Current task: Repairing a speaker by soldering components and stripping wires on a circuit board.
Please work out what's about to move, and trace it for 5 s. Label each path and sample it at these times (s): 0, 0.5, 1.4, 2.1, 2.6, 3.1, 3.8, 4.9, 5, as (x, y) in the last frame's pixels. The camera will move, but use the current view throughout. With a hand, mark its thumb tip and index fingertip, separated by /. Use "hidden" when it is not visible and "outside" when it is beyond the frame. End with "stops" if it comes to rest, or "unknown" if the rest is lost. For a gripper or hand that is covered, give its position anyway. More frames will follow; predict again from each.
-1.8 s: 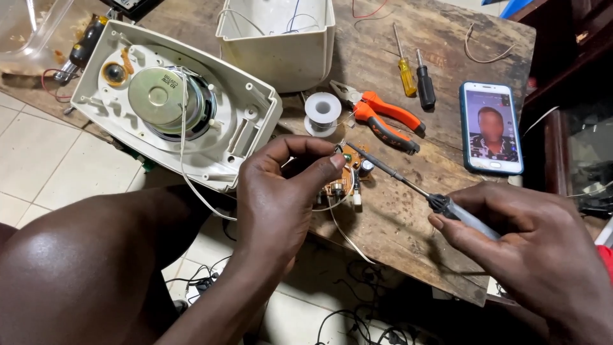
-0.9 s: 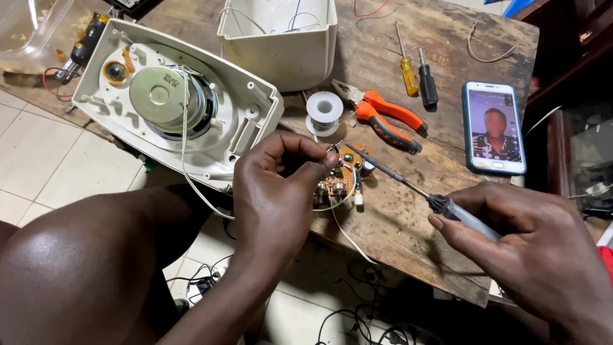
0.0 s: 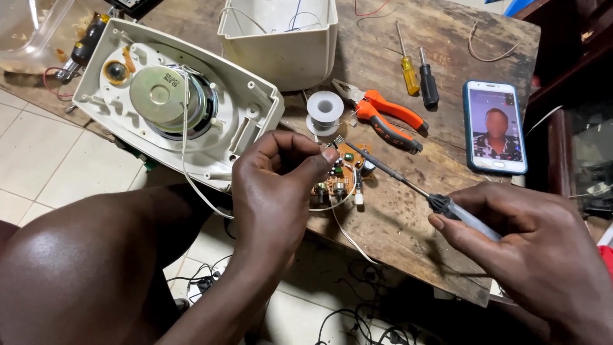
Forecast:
left hand: (329, 159)/(320, 154) (335, 162)/(324, 156) (337, 164)/(327, 160) (334, 163)/(324, 159) (327, 155)/(319, 149) (332, 154)/(323, 146) (335, 159)/(336, 143) (340, 167)/(334, 143) (339, 165)/(335, 146)

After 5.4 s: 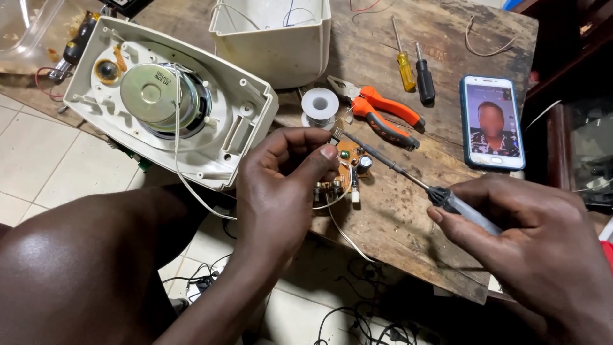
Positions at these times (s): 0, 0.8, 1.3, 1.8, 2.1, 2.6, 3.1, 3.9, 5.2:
soldering iron with grey handle: (440, 196) (440, 199) (439, 199) (443, 195) (446, 192) (450, 170) (451, 184) (436, 199) (432, 203)
left hand: (329, 156)/(329, 141) (333, 159)/(334, 141) (332, 157)/(335, 143) (331, 154)/(333, 139) (323, 142)/(332, 136) (324, 146)/(335, 148) (326, 145)/(331, 144) (330, 153)/(333, 146) (334, 158)/(335, 149)
right hand: (444, 222)/(450, 204) (444, 230)/(447, 208) (445, 228)/(450, 204) (447, 221)/(454, 201) (448, 217)/(457, 199) (450, 185)/(475, 162) (451, 204)/(456, 203) (440, 224)/(446, 219) (438, 232)/(446, 219)

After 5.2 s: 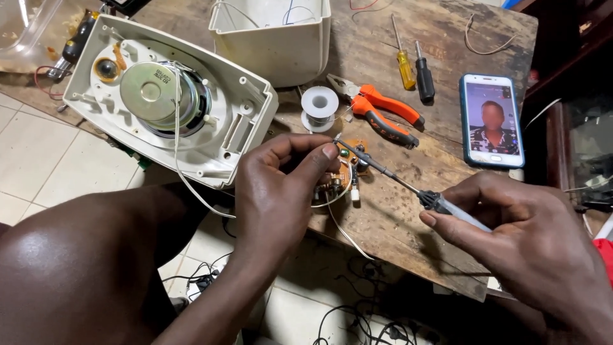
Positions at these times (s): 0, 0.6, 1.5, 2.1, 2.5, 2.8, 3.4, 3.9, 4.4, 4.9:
left hand: (331, 156)/(333, 146) (320, 147)/(327, 143) (325, 148)/(329, 141) (331, 152)/(333, 142) stops
right hand: (436, 230)/(444, 217) (438, 218)/(441, 217) (437, 210)/(438, 228) (446, 203)/(464, 257) (442, 205)/(463, 262) (446, 208)/(458, 260) (442, 207)/(466, 263) (448, 205)/(465, 259) (450, 203)/(468, 259) (444, 207)/(468, 263)

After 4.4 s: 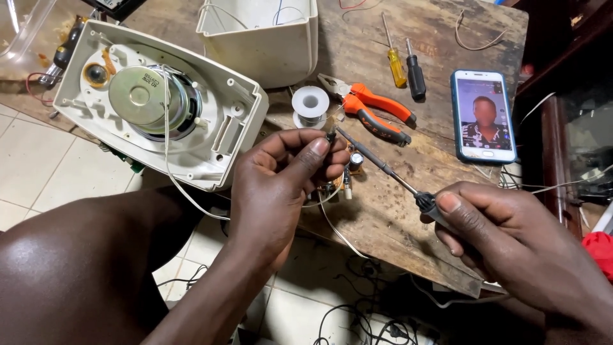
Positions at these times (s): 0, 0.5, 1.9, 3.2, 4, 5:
soldering iron with grey handle: (426, 202) (424, 207) (435, 206) (435, 192) (459, 160) (448, 179)
right hand: (444, 200)/(463, 256) (438, 204)/(463, 260) (448, 213)/(443, 233) (441, 212)/(445, 212) (461, 179)/(468, 185) (444, 195)/(471, 215)

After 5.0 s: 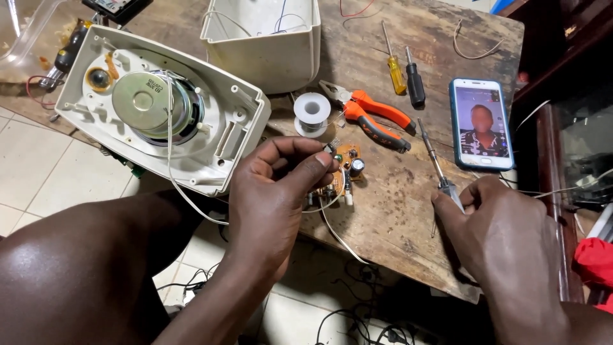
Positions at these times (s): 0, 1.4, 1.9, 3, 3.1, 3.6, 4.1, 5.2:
small black chip with metal pins: (330, 149) (333, 150) (338, 155) (223, 100) (250, 108) (264, 109) (293, 130) (304, 133)
orange-handled pliers: (367, 110) (366, 112) (372, 118) (290, 188) (306, 200) (316, 211) (330, 218) (322, 224)
left hand: (325, 165)/(322, 151) (329, 164)/(326, 151) (333, 167)/(330, 157) (224, 114)/(227, 94) (245, 118)/(247, 100) (257, 126)/(258, 104) (283, 138)/(290, 124) (291, 137)/(308, 113)
right hand: (441, 202)/(468, 221) (375, 167)/(375, 138) (396, 142)/(394, 128) (295, 237)/(309, 176) (299, 240)/(306, 207) (312, 234)/(296, 242) (336, 237)/(311, 270) (336, 245)/(303, 248)

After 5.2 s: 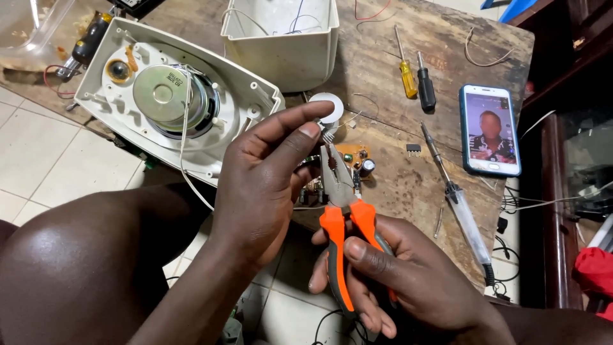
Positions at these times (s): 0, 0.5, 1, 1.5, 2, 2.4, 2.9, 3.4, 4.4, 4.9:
left hand: (313, 134)/(329, 112) (322, 138)/(337, 112) (320, 137)/(335, 111) (318, 135)/(333, 110) (317, 135)/(334, 111) (312, 133)/(334, 115) (322, 137)/(341, 112) (323, 137)/(343, 116) (316, 134)/(341, 115) (322, 143)/(353, 123)
right hand: (353, 241)/(318, 244) (352, 240)/(324, 246) (343, 240)/(336, 258) (341, 237)/(327, 250) (345, 240)/(325, 246) (349, 237)/(329, 246) (346, 239)/(332, 261) (352, 237)/(333, 248) (349, 235)/(336, 265) (351, 240)/(339, 269)

